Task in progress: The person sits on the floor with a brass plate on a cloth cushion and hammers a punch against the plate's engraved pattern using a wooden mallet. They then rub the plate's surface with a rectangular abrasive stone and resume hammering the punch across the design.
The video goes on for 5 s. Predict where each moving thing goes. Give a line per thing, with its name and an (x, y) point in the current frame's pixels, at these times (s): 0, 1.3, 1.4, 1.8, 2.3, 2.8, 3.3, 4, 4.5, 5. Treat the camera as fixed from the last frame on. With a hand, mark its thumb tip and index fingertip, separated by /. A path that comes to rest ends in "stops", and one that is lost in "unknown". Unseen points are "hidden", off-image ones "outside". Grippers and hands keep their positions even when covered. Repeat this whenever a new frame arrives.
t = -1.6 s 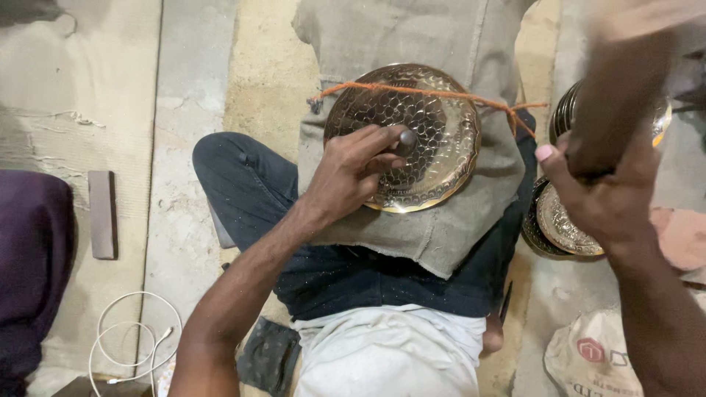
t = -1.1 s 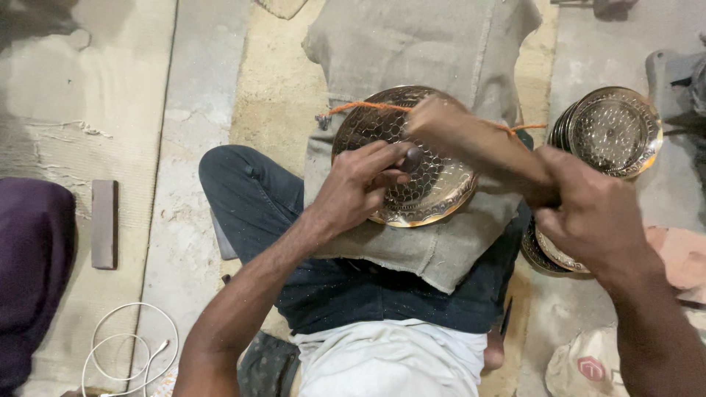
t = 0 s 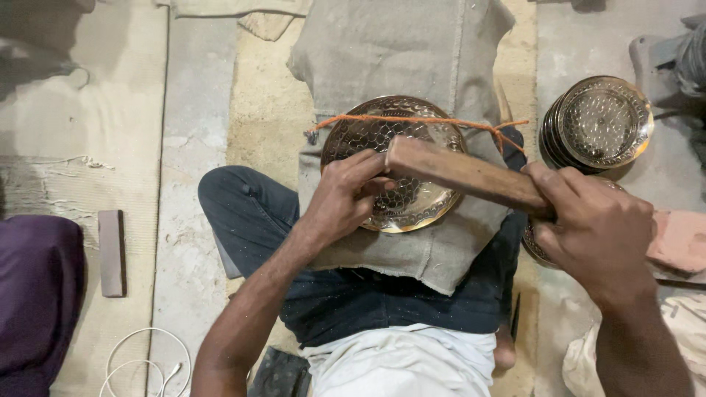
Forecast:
wooden mallet stick: (472, 176) (468, 163) (462, 166) (448, 144) (465, 154) (463, 158) (470, 162) (520, 206) (524, 277) (494, 264)
metal punch: hidden (375, 173) (374, 172) (370, 166) (378, 170) (379, 170) (382, 173) (416, 171) (430, 198) (429, 188)
left hand: (383, 184)/(399, 157) (376, 188)/(380, 166) (372, 186)/(379, 168) (373, 186)/(376, 163) (379, 187)/(383, 165) (379, 188)/(386, 164) (378, 191)/(387, 165) (399, 188)/(424, 170) (406, 199)/(439, 196) (408, 191)/(440, 175)
right hand: (538, 213)/(534, 167) (538, 205)/(530, 154) (538, 193)/(523, 150) (518, 183)/(512, 127) (542, 199)/(523, 140) (532, 205)/(519, 141) (541, 209)/(525, 151) (504, 279)/(527, 233) (473, 312)/(489, 289) (477, 307)/(489, 290)

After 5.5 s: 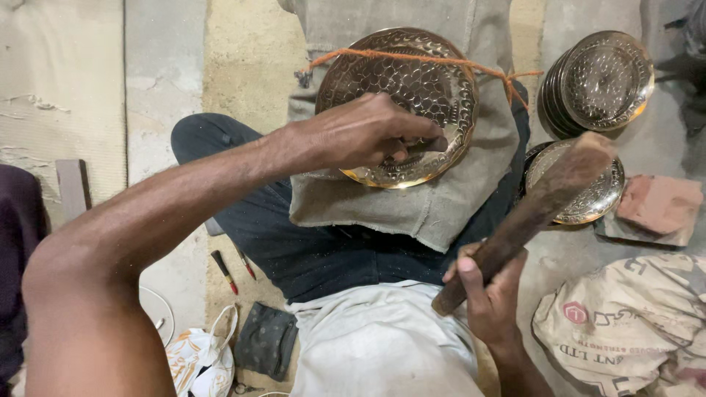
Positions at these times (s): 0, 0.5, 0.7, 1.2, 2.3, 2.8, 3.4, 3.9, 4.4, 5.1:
wooden mallet stick: (524, 224) (510, 222) (519, 221) (487, 224) (530, 183) (507, 184) (540, 193) (524, 139) (509, 125) (544, 120)
metal punch: (428, 146) (429, 147) (431, 148) (429, 143) (430, 134) (432, 137) (432, 141) (430, 130) (425, 124) (428, 124)
left hand: (404, 143)/(442, 132) (401, 144)/(442, 133) (404, 147)/(445, 134) (405, 145)/(439, 134) (403, 150)/(434, 122) (405, 151)/(439, 125) (405, 150)/(440, 128) (397, 151)/(431, 118) (409, 152)/(422, 117) (410, 150)/(428, 118)
right hand: (468, 260)/(485, 246) (461, 265)/(476, 250) (466, 266)/(480, 251) (463, 266)/(476, 254) (495, 246)/(514, 228) (493, 247)/(512, 226) (504, 249)/(519, 231) (533, 192)/(549, 154) (531, 174)/(550, 125) (542, 190)/(557, 143)

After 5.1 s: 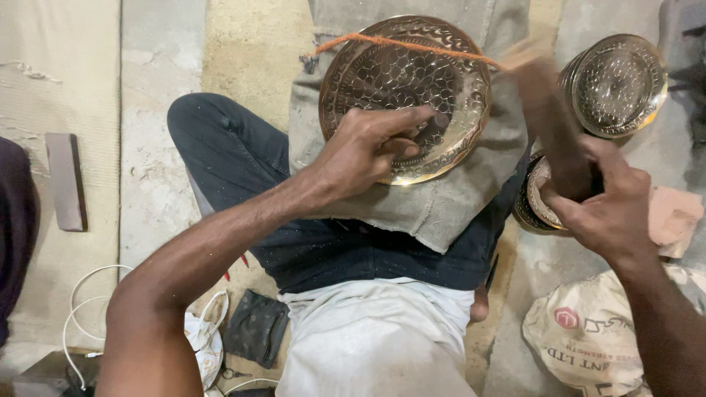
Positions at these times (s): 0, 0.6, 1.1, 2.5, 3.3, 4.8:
wooden mallet stick: (552, 124) (556, 130) (641, 109) (472, 118) (493, 79) (502, 72)
metal punch: (434, 120) (436, 123) (422, 116) hidden (409, 115) (409, 115)
left hand: (413, 145)/(434, 114) (401, 146)/(436, 114) (412, 144)/(425, 109) (409, 140)/(420, 118) (394, 142)/(412, 109) (396, 138)/(413, 107)
right hand: (543, 194)/(563, 148) (543, 201)/(559, 152) (570, 155)/(589, 124) (538, 165)/(549, 105) (538, 135)/(551, 77) (541, 146)/(531, 83)

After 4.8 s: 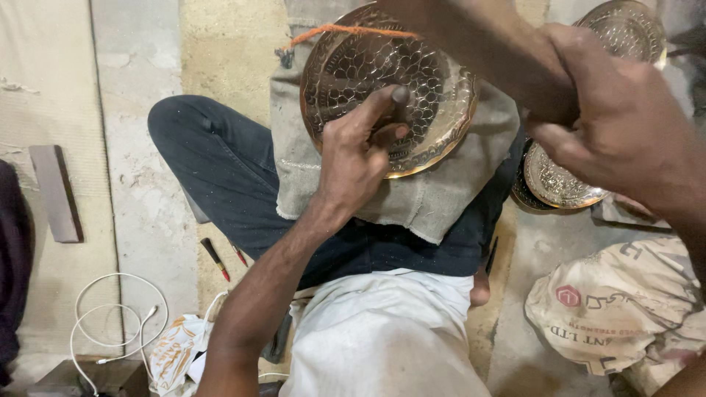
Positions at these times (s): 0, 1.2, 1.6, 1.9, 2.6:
wooden mallet stick: (491, 50) (519, 66) (456, 87) (447, 71) (436, 73)
metal punch: (397, 101) (383, 103) hidden hidden hidden
left hand: (386, 126)/(401, 93) (393, 124)/(396, 93) (388, 126)/(391, 95) stops
right hand: (535, 125)/(522, 60) (545, 135)/(585, 64) (554, 114)/(539, 55) (556, 98)/(536, 39) (553, 109)/(531, 32)

